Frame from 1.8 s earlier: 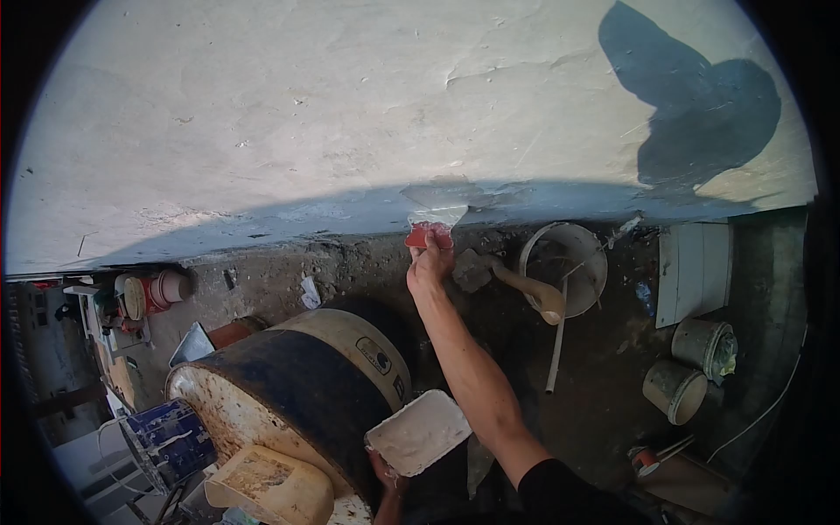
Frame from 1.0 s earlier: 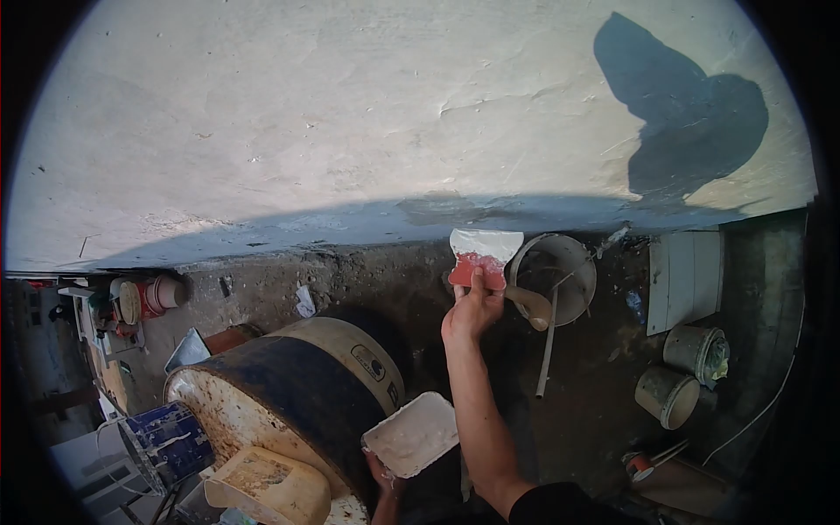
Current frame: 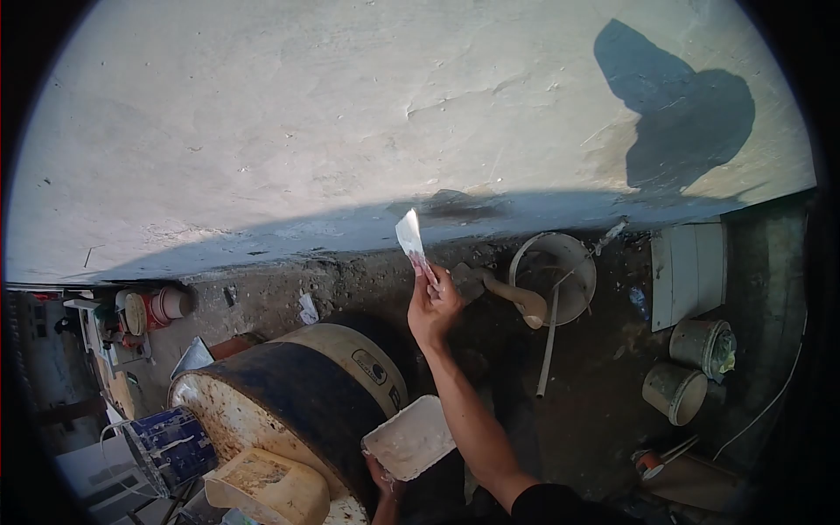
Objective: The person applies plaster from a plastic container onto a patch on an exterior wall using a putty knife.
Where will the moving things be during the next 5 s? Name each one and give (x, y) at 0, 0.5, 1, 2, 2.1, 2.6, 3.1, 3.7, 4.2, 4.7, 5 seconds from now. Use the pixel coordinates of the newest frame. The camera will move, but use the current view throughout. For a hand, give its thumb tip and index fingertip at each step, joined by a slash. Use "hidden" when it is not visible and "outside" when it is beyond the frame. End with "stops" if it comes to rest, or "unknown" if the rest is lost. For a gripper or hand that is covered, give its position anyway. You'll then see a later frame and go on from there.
red putty knife: (416, 249) (505, 198) (503, 239) (465, 249) (464, 242) (451, 235) (432, 225) (434, 226) (413, 212) (458, 264) (454, 241)
right hand: (420, 271)/(423, 264) (521, 202)/(523, 203) (512, 258)/(518, 254) (466, 259)/(470, 255) (465, 251)/(469, 247) (451, 245)/(456, 241) (435, 240)/(439, 237) (429, 230)/(435, 229) (408, 208)/(412, 210) (456, 274)/(462, 269) (452, 250)/(457, 247)

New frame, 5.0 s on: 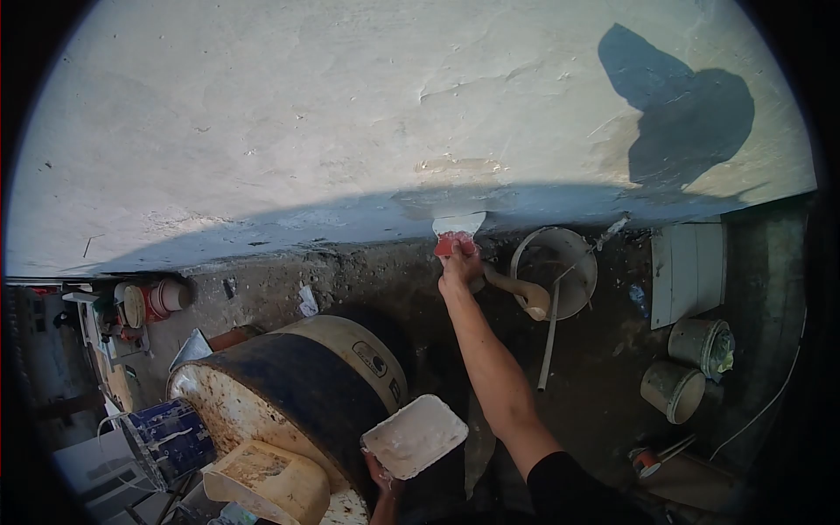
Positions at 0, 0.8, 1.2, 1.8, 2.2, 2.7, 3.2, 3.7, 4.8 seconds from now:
red putty knife: (457, 232) (443, 234) (489, 216) (516, 307) (537, 382) (526, 373) (506, 363) (489, 381) (510, 271)
white rectangular plaster container: (415, 437) hidden hidden (437, 401) (470, 373) (481, 369) (482, 368) (486, 363) (427, 377)
right hand: (455, 241)/(461, 239) (448, 255)/(453, 249) (488, 221)/(492, 216) (540, 330)/(540, 317) (558, 377)/(562, 370) (537, 363)/(536, 356) (519, 355)/(515, 353) (504, 372)/(500, 368) (532, 281)/(530, 274)

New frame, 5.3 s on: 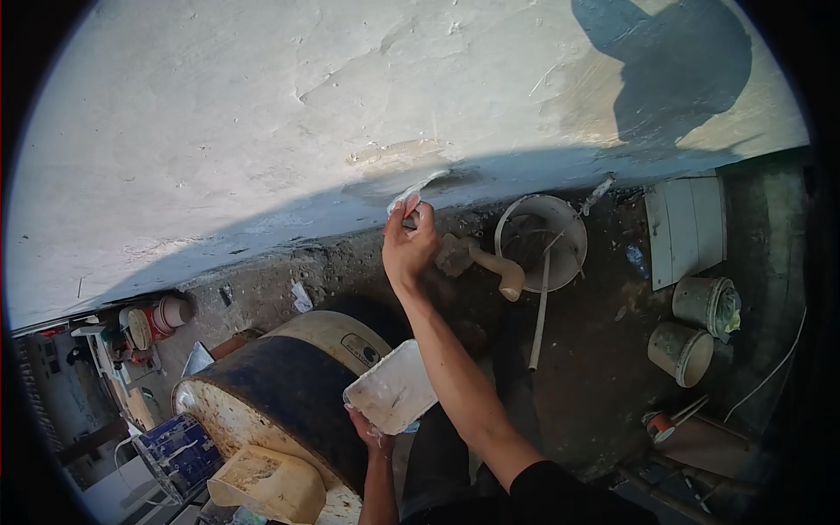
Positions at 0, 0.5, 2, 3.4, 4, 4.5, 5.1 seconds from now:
red putty knife: (412, 196) (423, 229) (462, 206) (467, 184) (462, 215) (468, 193) (460, 217)
white rectangular plaster container: (395, 387) (396, 391) (402, 399) (401, 410) (408, 411) (402, 415) (401, 416)
left hand: (344, 406)/(363, 382) (346, 411)/(365, 387) (355, 424)/(371, 396) (352, 434)/(370, 405) (356, 432)/(378, 404) (354, 441)/(369, 408) (351, 438)/(367, 411)
right hand: (399, 206)/(405, 212) (430, 246)/(437, 240) (458, 216)/(466, 212) (467, 177)/(459, 184) (467, 235)/(474, 227) (467, 204)/(471, 199) (455, 233)/(466, 227)

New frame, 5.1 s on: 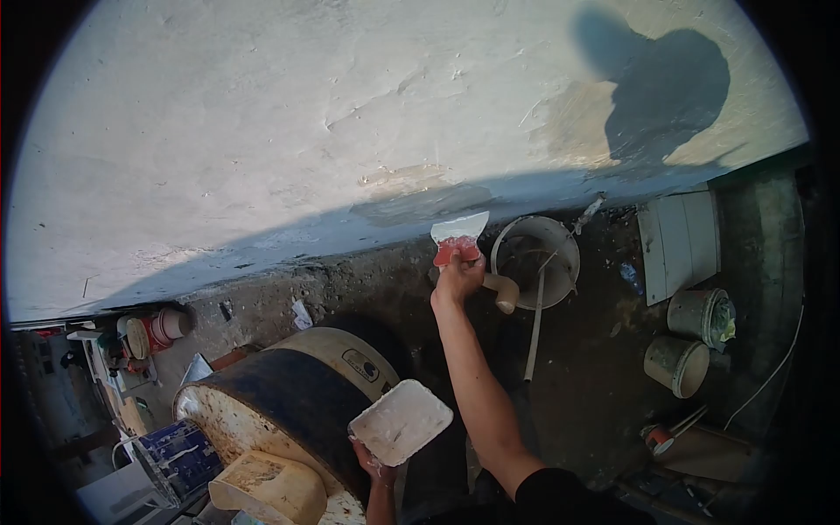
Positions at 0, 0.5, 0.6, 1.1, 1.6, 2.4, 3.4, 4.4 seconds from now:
red putty knife: (458, 236) (391, 213) (407, 231) (462, 218) (432, 217) (405, 238) (407, 248) (371, 267)
right hand: (453, 250)/(463, 245) (384, 233)/(394, 226) (411, 258)/(422, 248) (456, 231)/(461, 230) (419, 232)/(423, 227) (400, 258)/(406, 254) (407, 267)/(420, 257) (389, 298)/(394, 280)

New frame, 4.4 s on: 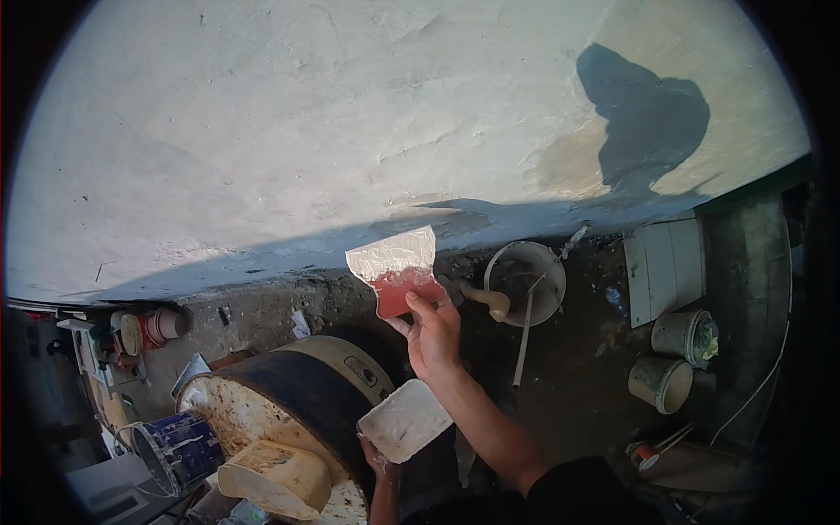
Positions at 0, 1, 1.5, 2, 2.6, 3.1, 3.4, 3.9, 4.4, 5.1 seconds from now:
red putty knife: (399, 270) (726, 399) (716, 405) (704, 419) (705, 420) (702, 431) (694, 420) (687, 409) (701, 404) (696, 410)
white rectangular plaster container: (407, 420) (639, 395) (658, 399) (673, 403) (673, 405) (666, 396) (669, 397) (664, 390) (662, 386) (671, 396)
left hand: (359, 442)/(378, 415) (599, 404)/(612, 385) unknown
right hand: (412, 295)/(416, 281) (733, 407)/(735, 393) (727, 401)/(725, 394) (719, 410)/(713, 409) (717, 411)/(711, 408) (711, 418)/(700, 418) (701, 412)/(690, 404) (698, 397)/(689, 389) (715, 391)/(715, 382) (711, 395)/(711, 382)

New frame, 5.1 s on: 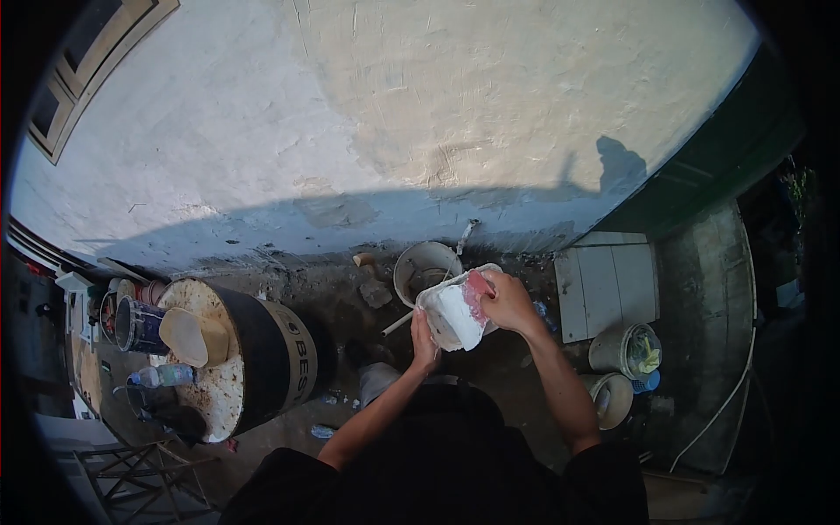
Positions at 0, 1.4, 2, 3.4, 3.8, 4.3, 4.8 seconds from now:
red putty knife: (466, 307) (461, 198) (434, 165) (448, 177) (443, 156) (457, 204) (441, 162)
white rectangular plaster container: (461, 308) (390, 271) (364, 265) (373, 261) (377, 261) (371, 273) (375, 267)
left hand: (418, 310)/(432, 300) (346, 265)/(365, 263) (337, 270)/(332, 260) (345, 268)/(342, 253) (349, 267)/(347, 253) (337, 265)/(342, 265) (349, 272)/(344, 258)
right hand: (482, 295)/(481, 282) (466, 205)/(472, 201) (427, 167)/(432, 167) (444, 185)/(450, 182) (440, 166)/(445, 164) (452, 207)/(459, 207) (433, 169)/(434, 170)

